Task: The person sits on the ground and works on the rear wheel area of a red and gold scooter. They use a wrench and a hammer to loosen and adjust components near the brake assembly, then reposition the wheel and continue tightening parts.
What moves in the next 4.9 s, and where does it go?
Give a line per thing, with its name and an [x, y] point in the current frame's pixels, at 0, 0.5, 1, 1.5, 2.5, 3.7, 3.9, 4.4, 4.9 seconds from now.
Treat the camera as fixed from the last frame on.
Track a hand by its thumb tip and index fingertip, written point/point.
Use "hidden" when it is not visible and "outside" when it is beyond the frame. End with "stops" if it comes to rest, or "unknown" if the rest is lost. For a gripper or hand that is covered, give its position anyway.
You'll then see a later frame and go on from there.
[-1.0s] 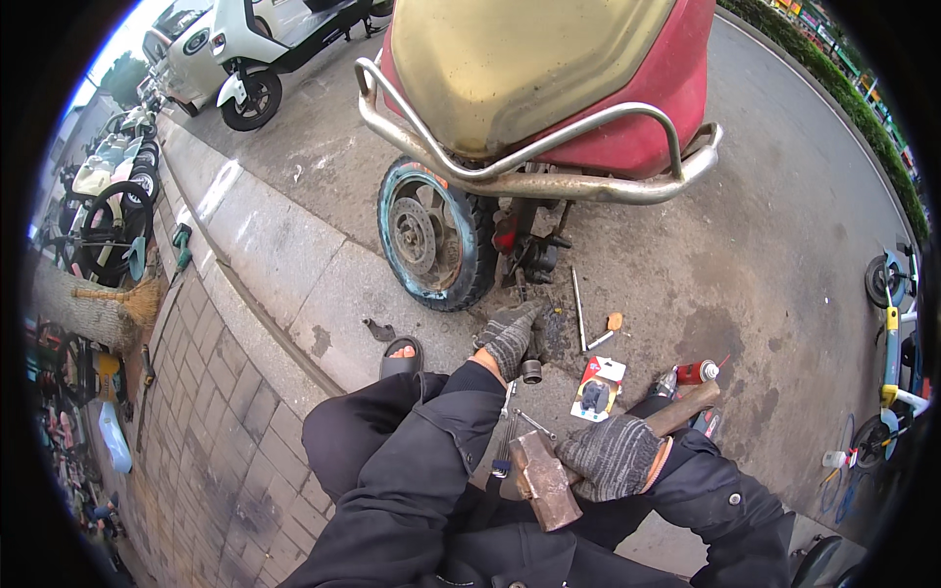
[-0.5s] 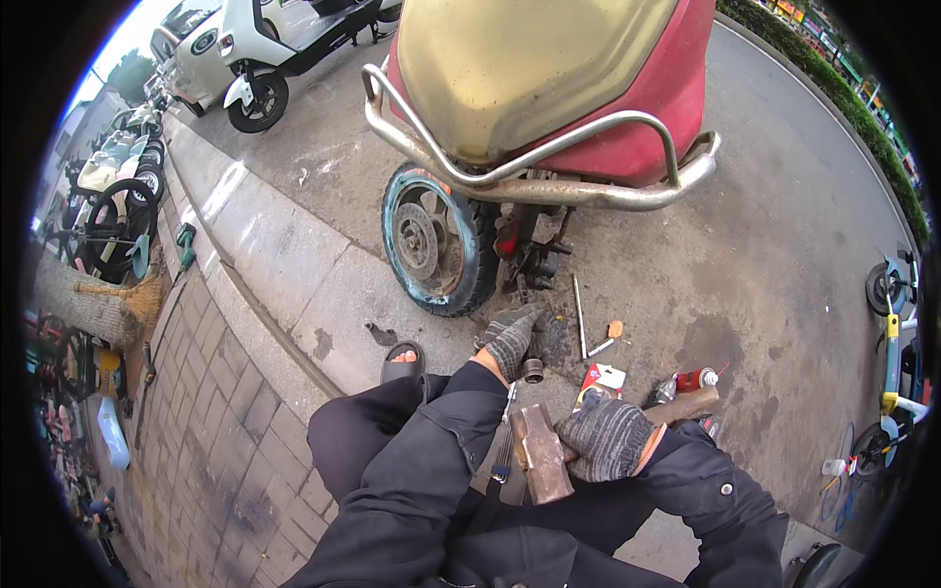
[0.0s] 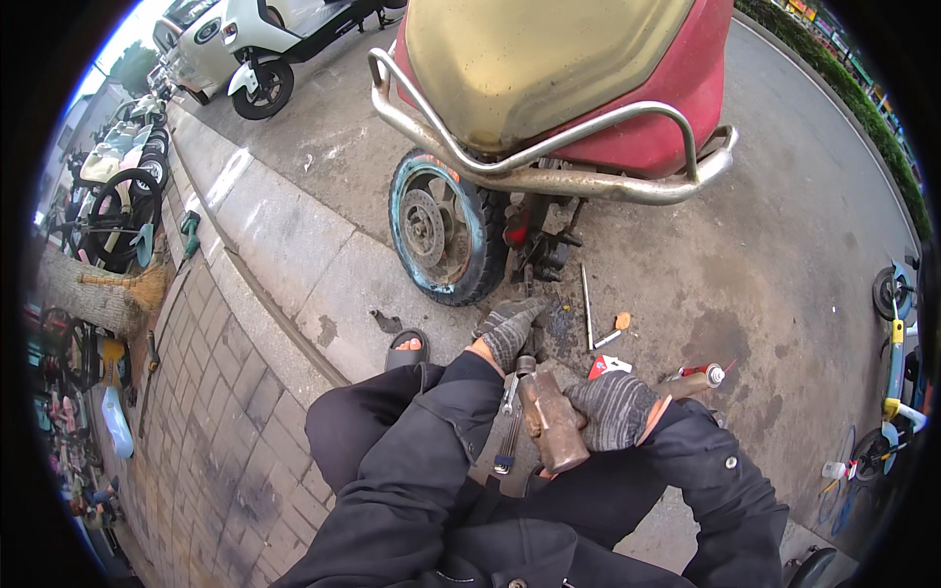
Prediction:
rusty sledge hammer with wooden handle: [570, 417] [555, 465] [548, 428] [549, 449] [591, 460] [592, 423] [584, 428] [581, 413] [581, 413]
dark metal caliper bracket: [535, 326] [532, 331] [537, 328] [537, 331] [554, 303] [529, 397] [529, 393] [529, 381] [528, 366]
short steel socket: [525, 365] [525, 367] [530, 364] [531, 368] [573, 374] hidden hidden hidden hidden
left hand: [546, 300]/[545, 316] [546, 301]/[543, 317] [548, 299]/[547, 317] [550, 305]/[546, 318] [565, 309]/[564, 323] [534, 428]/[522, 423] [534, 434]/[523, 428] [536, 415]/[531, 415] [541, 363]/[541, 363]
right hand: [570, 453]/[571, 427] [561, 470]/[561, 445] [559, 458]/[557, 434] [555, 471]/[557, 447] [601, 470]/[596, 445] [586, 420]/[588, 412] [587, 432]/[585, 422] [566, 329]/[584, 319] [596, 231]/[584, 233]

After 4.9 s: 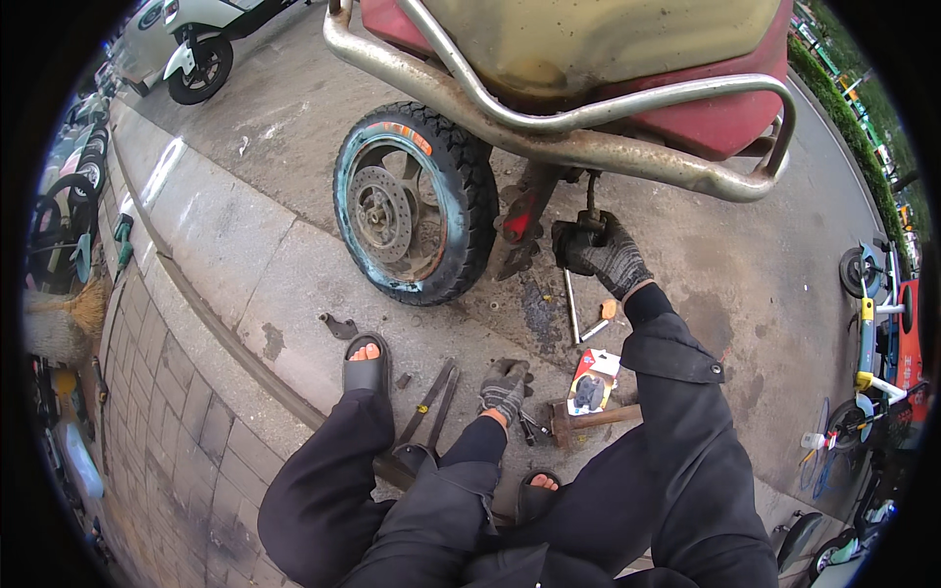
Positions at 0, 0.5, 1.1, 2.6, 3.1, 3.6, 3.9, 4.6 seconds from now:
black brake caliper: [578, 244] [580, 264] [585, 258] [585, 270] [577, 271] [577, 263] [569, 253] [556, 244]
dark metal caliper bracket: [510, 367] [539, 256] [543, 263] [558, 270] [554, 264] [545, 256] [529, 255] [515, 247]
left hand: [525, 363]/[523, 363] [555, 291]/[543, 270] [560, 294]/[542, 264] [549, 278]/[553, 258] [572, 290]/[558, 264] [562, 290]/[556, 259] [539, 285]/[523, 248] [506, 272]/[487, 248]
right hand: [593, 213]/[579, 216] [587, 246]/[569, 235] [563, 281]/[592, 218] [577, 303]/[580, 231] [578, 302]/[581, 222] [604, 329]/[602, 314] [571, 283]/[581, 250] [523, 266]/[545, 246]

